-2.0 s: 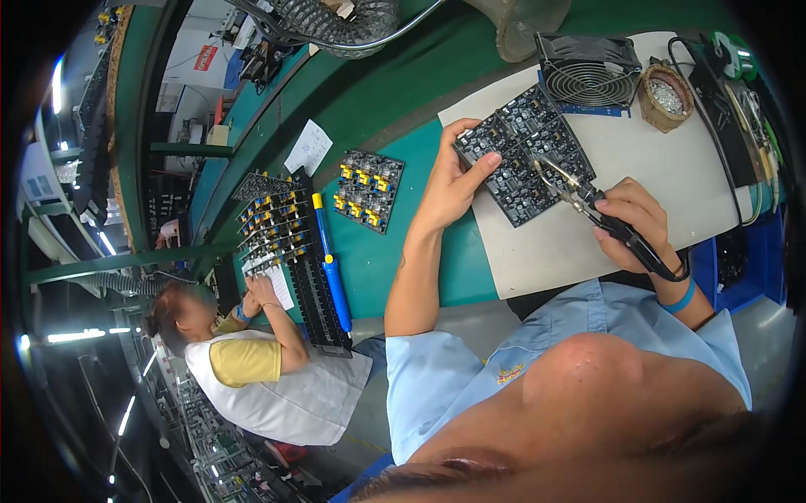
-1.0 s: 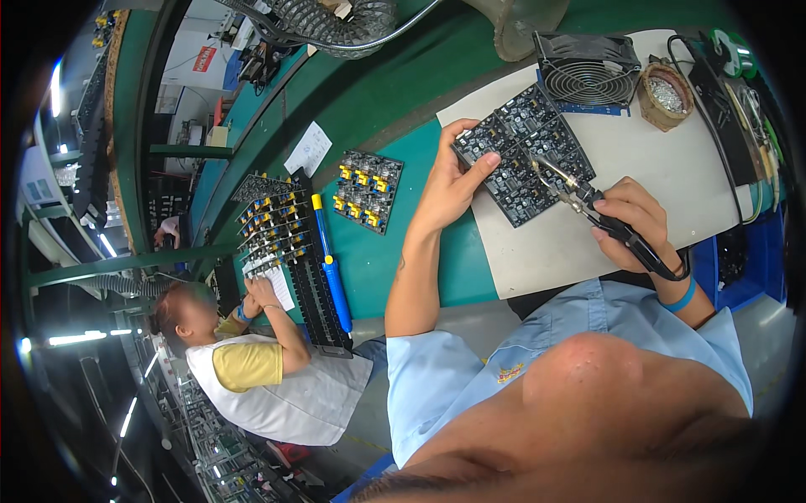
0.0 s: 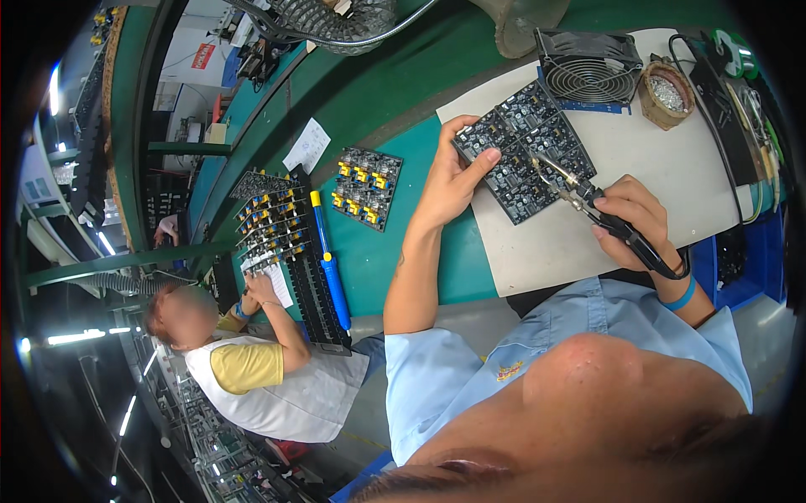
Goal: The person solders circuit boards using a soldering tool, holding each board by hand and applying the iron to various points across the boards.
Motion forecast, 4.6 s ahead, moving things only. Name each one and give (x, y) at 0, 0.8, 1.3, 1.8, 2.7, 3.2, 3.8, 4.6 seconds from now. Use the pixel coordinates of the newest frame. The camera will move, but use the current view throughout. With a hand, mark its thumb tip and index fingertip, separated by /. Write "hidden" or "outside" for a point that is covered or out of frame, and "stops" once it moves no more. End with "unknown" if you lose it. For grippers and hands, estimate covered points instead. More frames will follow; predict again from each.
black soldering iron with solder feeder: (611, 220) (604, 217) (603, 216) (611, 220) (667, 172) (655, 170) (641, 182) (640, 182)
left hand: (494, 154)/(476, 120) (493, 154)/(475, 122) (492, 153)/(475, 120) (495, 152)/(477, 119) (497, 149)/(478, 117) (497, 148)/(477, 115) (485, 139)/(477, 116) (460, 128)/(478, 115)
right hand: (598, 228)/(596, 204) (598, 227)/(597, 207) (597, 228)/(596, 207) (602, 228)/(599, 203) (657, 190)/(699, 127) (639, 183)/(654, 139) (630, 203)/(649, 157) (631, 204)/(650, 161)

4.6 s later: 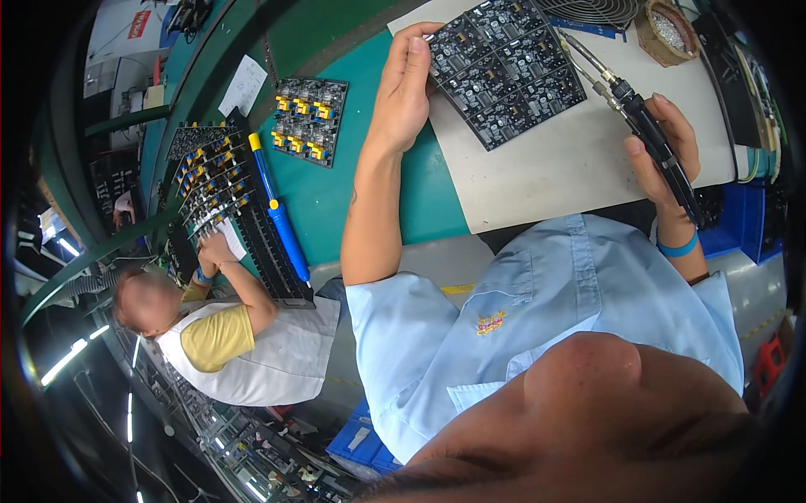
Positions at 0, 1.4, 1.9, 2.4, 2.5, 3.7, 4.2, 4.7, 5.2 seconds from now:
black soldering iron with solder feeder: (639, 116) (642, 137) (632, 119) (633, 133) (625, 140) (593, 135) (600, 136) (599, 135) (621, 133)
black circuit board panel with yellow connectors: (502, 72) (498, 68) (487, 67) (513, 76) (514, 74) (526, 76) stops
left hand: (417, 41)/(439, 28) (411, 49)/(431, 33) (436, 61)/(427, 32) (460, 65)/(452, 31) (463, 67)/(455, 33) (463, 48)/(473, 30) unknown
right hand: (625, 138)/(652, 95) (612, 141)/(651, 84) (608, 128)/(664, 75) (613, 142)/(624, 113) (607, 148)/(613, 120) (588, 150)/(575, 117) (591, 153)/(578, 117) (591, 149)/(577, 112) (612, 151)/(606, 112)

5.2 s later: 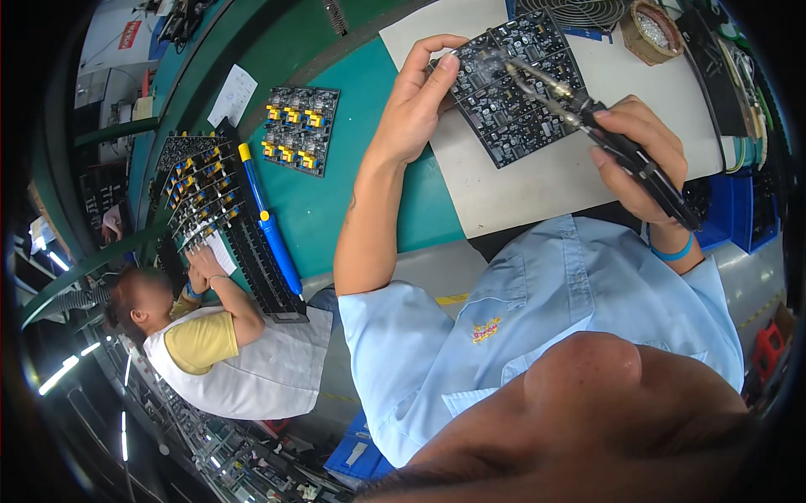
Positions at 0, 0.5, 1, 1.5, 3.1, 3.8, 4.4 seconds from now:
black soldering iron with solder feeder: (609, 140) (697, 118) (601, 139) (583, 131) (643, 122) stops
left hand: (450, 56)/(466, 43) (434, 53)/(462, 44) (433, 50)/(467, 43) (437, 50)/(468, 43) (408, 49)/(458, 45) (416, 52)/(455, 48) (409, 50)/(449, 46)
right hand: (600, 157)/(594, 119) (670, 120)/(686, 96) (595, 153)/(590, 120) (577, 146)/(567, 115) (628, 143)/(641, 114) (623, 144)/(634, 116) (621, 144)/(632, 115)

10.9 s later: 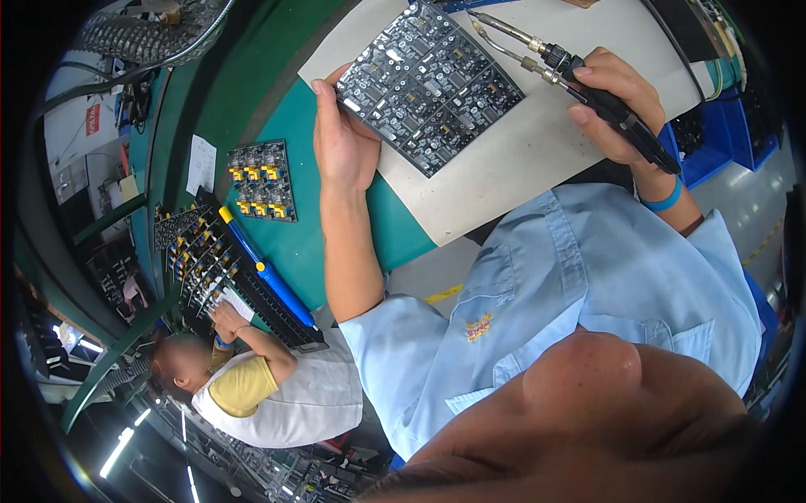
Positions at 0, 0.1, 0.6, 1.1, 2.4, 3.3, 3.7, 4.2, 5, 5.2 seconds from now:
black soldering iron with solder feeder: (584, 86) (584, 87) (586, 84) (588, 85) (573, 92) (571, 99) (581, 103) (578, 94) (573, 86) (573, 85)
black circuit board panel with yellow connectors: (429, 88) (429, 88) (430, 89) (431, 91) (293, 90) hidden hidden (161, 192) stops
black circuit board panel with yellow connectors: (262, 181) (262, 181) (262, 181) (262, 181) (262, 181) (262, 181) (260, 162) (248, 194) (340, 103) (307, 107)
right hand: (568, 110)/(569, 74) (568, 109)/(570, 73) (571, 109)/(570, 76) (570, 107)/(571, 73) (558, 108)/(567, 83) (555, 119)/(562, 95) (561, 113)/(565, 88) (563, 113)/(566, 82) (558, 106)/(554, 72) (559, 107)/(555, 72)

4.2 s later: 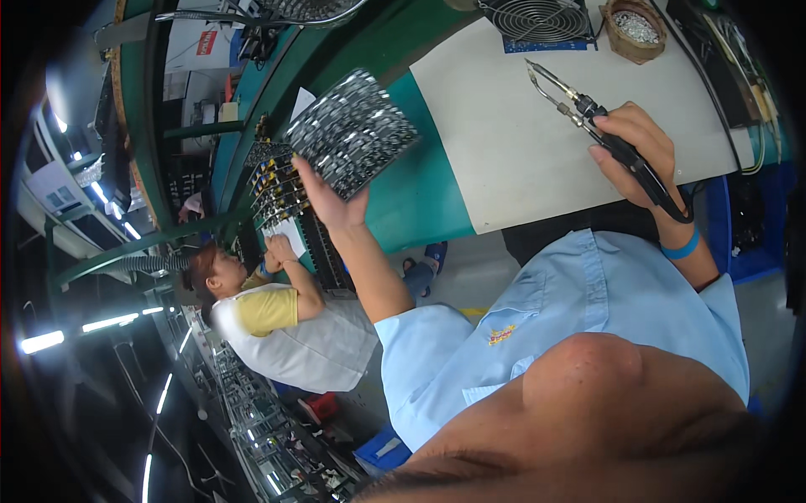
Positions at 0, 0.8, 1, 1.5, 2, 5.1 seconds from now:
black soldering iron with solder feeder: (607, 133) (606, 127) (607, 127) (595, 123) (543, 193) (591, 141)
black circuit board panel with yellow connectors: (351, 133) (418, 98) (397, 96) (462, 88) (565, 111) (427, 103)
left hand: (295, 159)/(318, 128) (384, 80)/(423, 66) (358, 93)/(396, 68) (371, 85)/(429, 71) (395, 89)/(445, 69) (435, 83)/(434, 69)
right hand: (595, 149)/(595, 120) (595, 143)/(590, 112) (595, 145)/(591, 112) (568, 173)/(562, 90) (531, 296)/(468, 152) (589, 157)/(572, 124)

